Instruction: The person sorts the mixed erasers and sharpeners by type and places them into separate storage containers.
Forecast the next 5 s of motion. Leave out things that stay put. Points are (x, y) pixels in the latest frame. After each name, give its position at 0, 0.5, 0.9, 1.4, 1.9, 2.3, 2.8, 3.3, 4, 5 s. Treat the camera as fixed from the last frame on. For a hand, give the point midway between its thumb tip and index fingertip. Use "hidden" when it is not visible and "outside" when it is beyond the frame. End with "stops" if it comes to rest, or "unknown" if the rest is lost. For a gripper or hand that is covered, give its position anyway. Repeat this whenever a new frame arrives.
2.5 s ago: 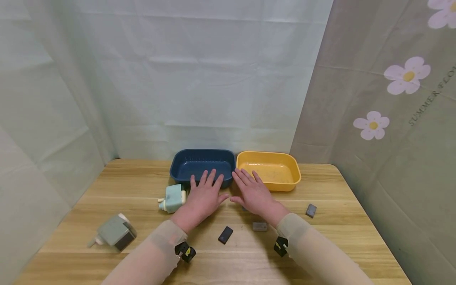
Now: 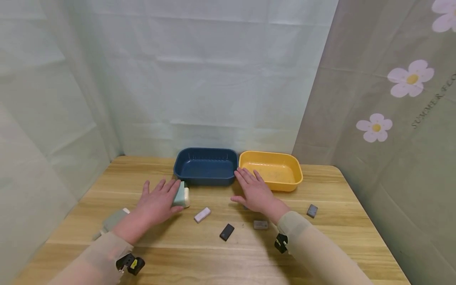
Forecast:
light blue pencil sharpener: (179, 196) (180, 197) (180, 198) (180, 199) (181, 199) (182, 194) (184, 188) (192, 180) (203, 168) (211, 159)
left hand: (173, 195) (172, 197) (172, 198) (171, 199) (172, 199) (173, 194) (176, 187) (183, 179) (193, 167) (203, 158)

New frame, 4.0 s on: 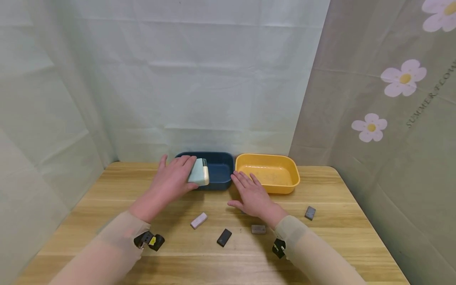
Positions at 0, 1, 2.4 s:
light blue pencil sharpener: (198, 173) (207, 163) (213, 166)
left hand: (188, 172) (198, 162) (204, 165)

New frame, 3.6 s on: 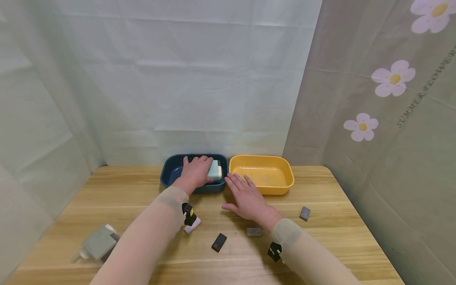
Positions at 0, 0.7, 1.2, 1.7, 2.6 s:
left hand: (205, 170) (208, 172) (208, 172) (207, 167) (195, 171)

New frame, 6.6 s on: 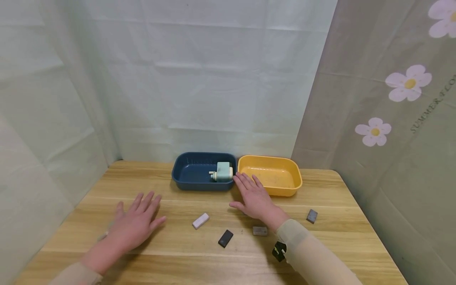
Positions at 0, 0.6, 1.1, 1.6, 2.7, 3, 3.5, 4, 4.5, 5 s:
gray-green pencil sharpener: (115, 227) (127, 221) (134, 215) hidden (152, 214) (153, 213) (152, 212) (153, 212) (153, 212) (156, 205)
left hand: (155, 208) (164, 203) (170, 198) (168, 195) (150, 209) (148, 209) (147, 210) (147, 212) (149, 212) (151, 205)

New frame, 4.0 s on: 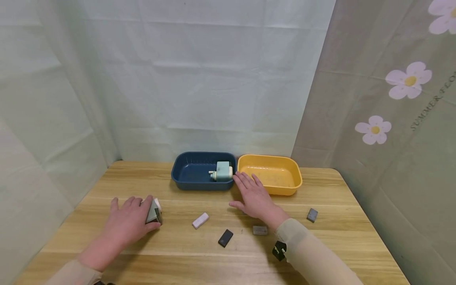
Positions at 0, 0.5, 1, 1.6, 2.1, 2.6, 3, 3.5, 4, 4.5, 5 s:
gray-green pencil sharpener: (152, 211) (153, 211) (156, 204) (160, 194) (166, 184) (174, 172) (183, 164) (190, 160) (193, 160) (194, 162) (196, 164)
left hand: (146, 211) (148, 211) (151, 205) (156, 194) (161, 184) (169, 171) (178, 164) (185, 160) (187, 160) (188, 162) (190, 164)

